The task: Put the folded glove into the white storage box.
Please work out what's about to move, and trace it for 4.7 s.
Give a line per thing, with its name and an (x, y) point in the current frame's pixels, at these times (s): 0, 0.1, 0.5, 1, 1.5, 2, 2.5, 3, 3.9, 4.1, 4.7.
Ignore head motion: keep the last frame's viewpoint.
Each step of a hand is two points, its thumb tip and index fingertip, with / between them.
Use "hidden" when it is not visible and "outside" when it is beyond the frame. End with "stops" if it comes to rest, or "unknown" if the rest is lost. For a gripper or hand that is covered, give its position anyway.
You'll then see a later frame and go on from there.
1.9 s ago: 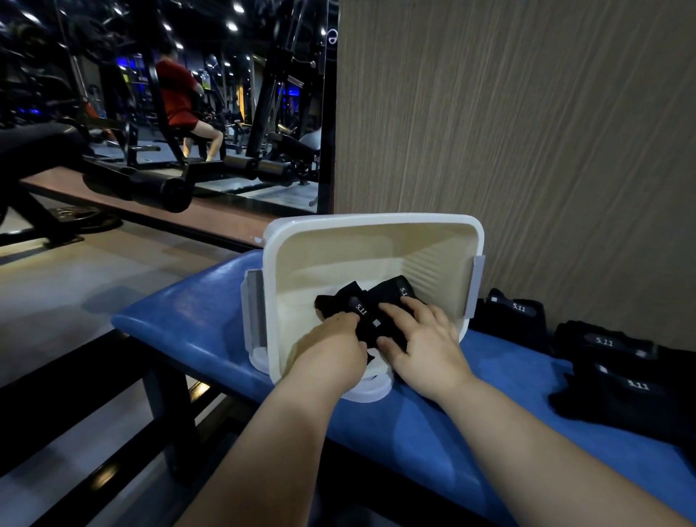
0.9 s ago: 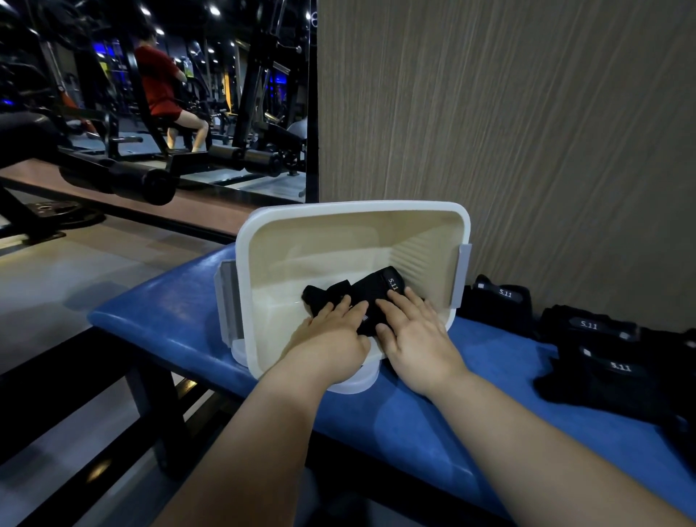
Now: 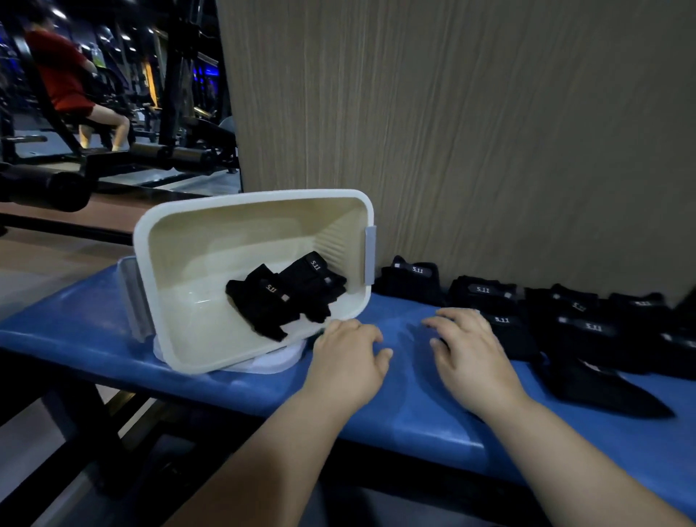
folded black 5.11 glove: (505, 335) (505, 335) (482, 335) (456, 353) (426, 366) (382, 371) (292, 319) (227, 298) (208, 301) (202, 303) (199, 302)
left hand: (390, 342)/(381, 332) (408, 353)/(397, 341) (442, 353)/(422, 329) (429, 356)/(410, 348) (394, 359)/(389, 344) (373, 347)/(357, 333) (279, 294)/(259, 273) (237, 303)/(215, 270) (259, 305)/(254, 278) (254, 311)/(244, 287) (275, 311)/(266, 279)
right hand: (435, 342)/(426, 324) (472, 346)/(466, 323) (484, 342)/(489, 317) (461, 359)/(463, 328) (421, 381)/(426, 344) (381, 378)/(394, 361) (325, 306)/(333, 296) (241, 287)/(261, 297) (271, 309)/(267, 291) (272, 306)/(270, 287) (289, 314)/(295, 286)

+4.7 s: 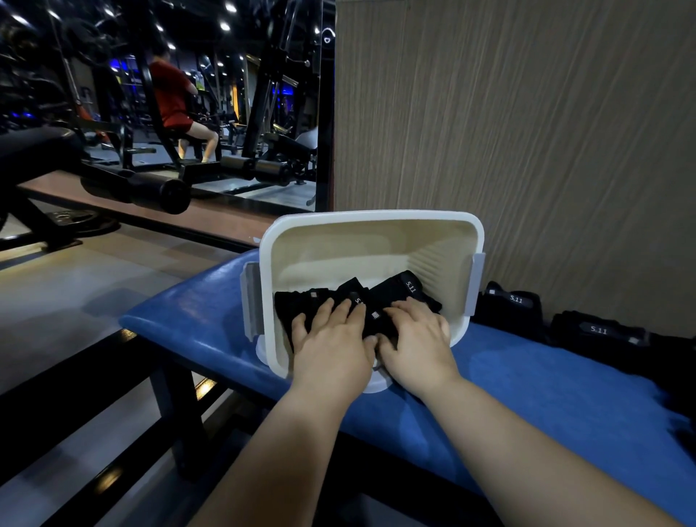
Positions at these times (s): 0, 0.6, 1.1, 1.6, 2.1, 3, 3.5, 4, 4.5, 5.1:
folded black 5.11 glove: outside outside outside outside outside (637, 444) (561, 415) (523, 407) (479, 377) (409, 299)
left hand: (370, 328)/(361, 294) (346, 330)/(354, 300) (346, 327)/(356, 300) (356, 327)/(359, 301) (408, 365)/(412, 346) (621, 443)/(590, 420) (549, 403)/(536, 399) (490, 394)/(489, 375) (450, 346)/(437, 326) (386, 291)/(386, 287)
right hand: (379, 331)/(385, 303) (386, 323)/(385, 302) (382, 323)/(387, 302) (389, 328)/(393, 299) (493, 396)/(482, 385) (673, 447)/(688, 439) (572, 428)/(583, 390) (517, 425)/(516, 401) (495, 376)/(510, 352) (414, 304)/(411, 277)

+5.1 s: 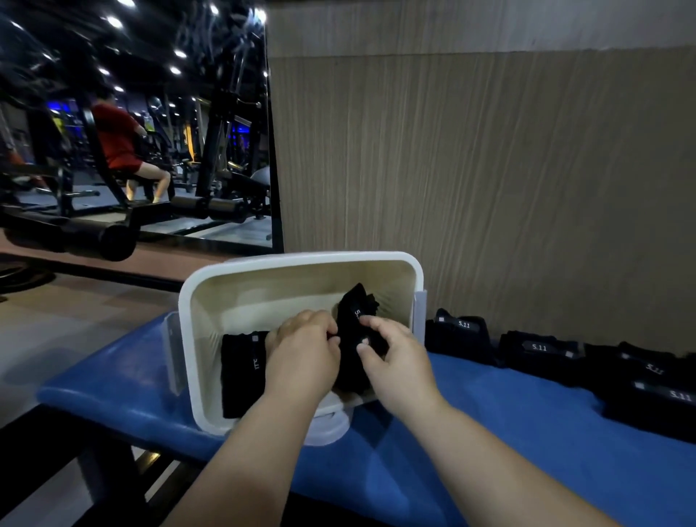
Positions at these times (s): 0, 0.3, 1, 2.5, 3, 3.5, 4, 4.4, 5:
folded black 5.11 glove: (460, 337) (460, 337) (460, 337) (460, 337) (453, 335) (447, 350) (477, 403) (488, 412) (470, 428)
left hand: (333, 330)/(333, 325) (333, 338)/(335, 316) (339, 346)/(341, 330) (469, 389)/(454, 366) (459, 363)/(439, 333) (461, 380)/(442, 354) (467, 414)/(457, 389) (475, 428)/(466, 404) (447, 423)/(454, 403)
right hand: (361, 341)/(357, 313) (363, 335)/(354, 307) (354, 345)/(357, 320) (498, 374)/(488, 354) (480, 335)/(467, 307) (463, 350)/(467, 354) (492, 397)/(491, 396) (492, 422)/(509, 378) (457, 414)/(481, 421)

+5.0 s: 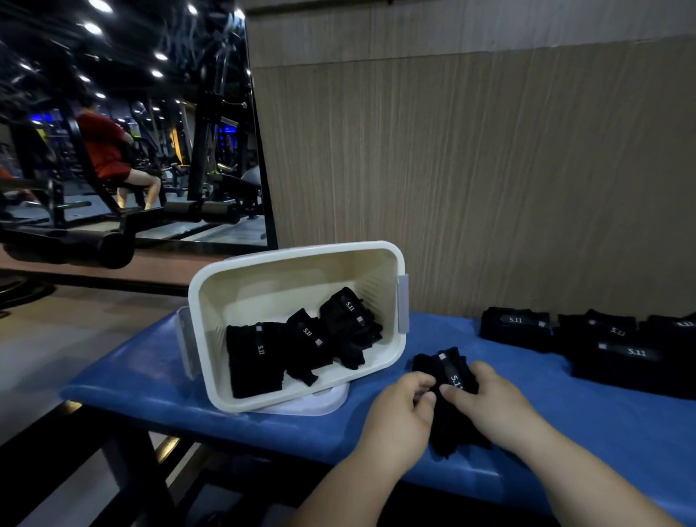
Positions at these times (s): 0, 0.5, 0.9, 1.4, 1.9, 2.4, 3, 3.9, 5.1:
folded black 5.11 glove: (450, 393) (397, 363) (322, 325) (307, 320) (304, 323) (305, 324) (308, 326) (305, 316) (305, 316)
left hand: (431, 391)/(437, 374) (390, 362)/(378, 351) (306, 332)/(290, 309) (291, 327)/(295, 307) (296, 334)/(301, 312) (298, 339)/(299, 312) (300, 343)/(303, 317) (310, 350)/(305, 320) (473, 360)/(467, 361)
right hand: (439, 382)/(461, 387) (402, 354)/(407, 336) (335, 320)/(338, 309) (309, 313)/(310, 304) (310, 335)/(309, 311) (318, 337)/(316, 305) (319, 338)/(319, 315) (362, 360)/(349, 337) (544, 335)/(525, 317)

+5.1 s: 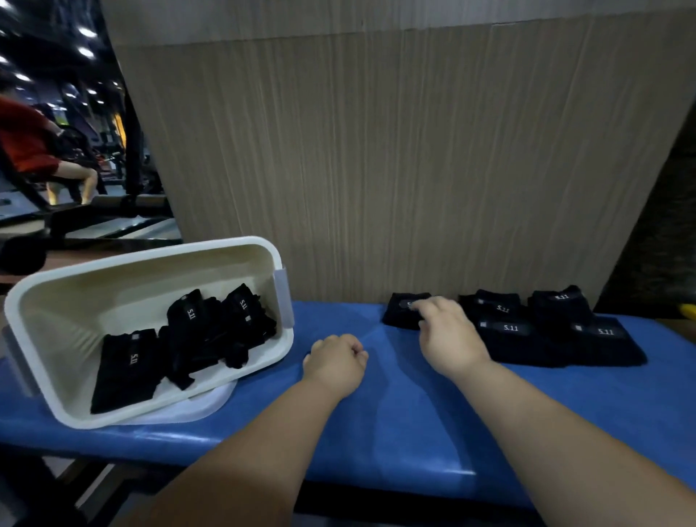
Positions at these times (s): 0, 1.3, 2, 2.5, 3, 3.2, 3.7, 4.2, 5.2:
folded black 5.11 glove: (409, 311) (363, 350) (267, 363) (141, 343) (135, 337) (140, 335) (130, 333) stops
left hand: (362, 348)/(361, 349) (357, 348)/(349, 332) (261, 370)/(257, 348) (130, 355)/(121, 335) (120, 345)/(116, 320) (142, 341)/(125, 319) (131, 344)/(135, 304) (158, 343)/(157, 319) (180, 351)/(178, 317)
right hand: (425, 318)/(412, 302) (367, 337)/(375, 332) (282, 352)/(285, 359) (149, 332)/(156, 320) (134, 344)/(145, 313) (149, 344)/(153, 313) (156, 354)/(165, 327) (174, 353)/(195, 320) (208, 341)/(210, 307)

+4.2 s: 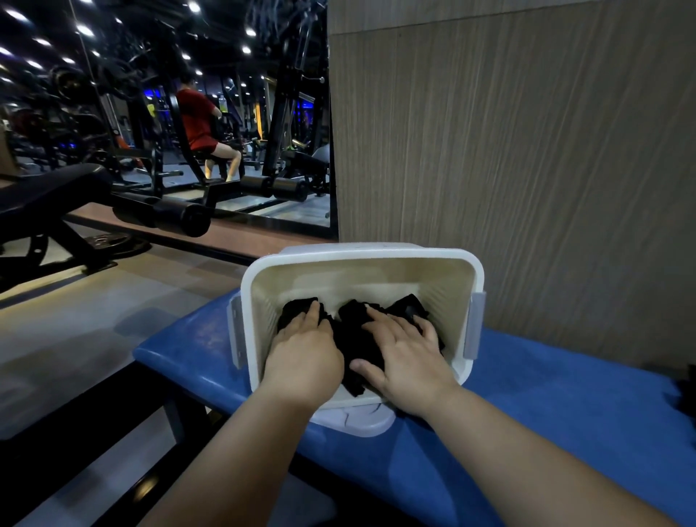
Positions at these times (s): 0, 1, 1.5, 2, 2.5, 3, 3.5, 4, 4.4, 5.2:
folded black 5.11 glove: outside outside outside outside (689, 431) (634, 447) (566, 446) (508, 426) (466, 381) (404, 304)
left hand: (331, 339)/(327, 311) (355, 355)/(353, 317) (468, 406)/(467, 374) (634, 443)/(615, 425) outside/(687, 424) (676, 457)/(643, 437) (563, 432)/(551, 430) (523, 423)/(498, 427) (465, 380)/(450, 366) (392, 298)/(378, 283)
right hand: (353, 359)/(362, 321) (388, 354)/(384, 314) (505, 402)/(493, 378) outside outside outside (621, 451)/(620, 426) (538, 419)/(557, 410) (501, 395)/(523, 399) (430, 299)/(432, 288)

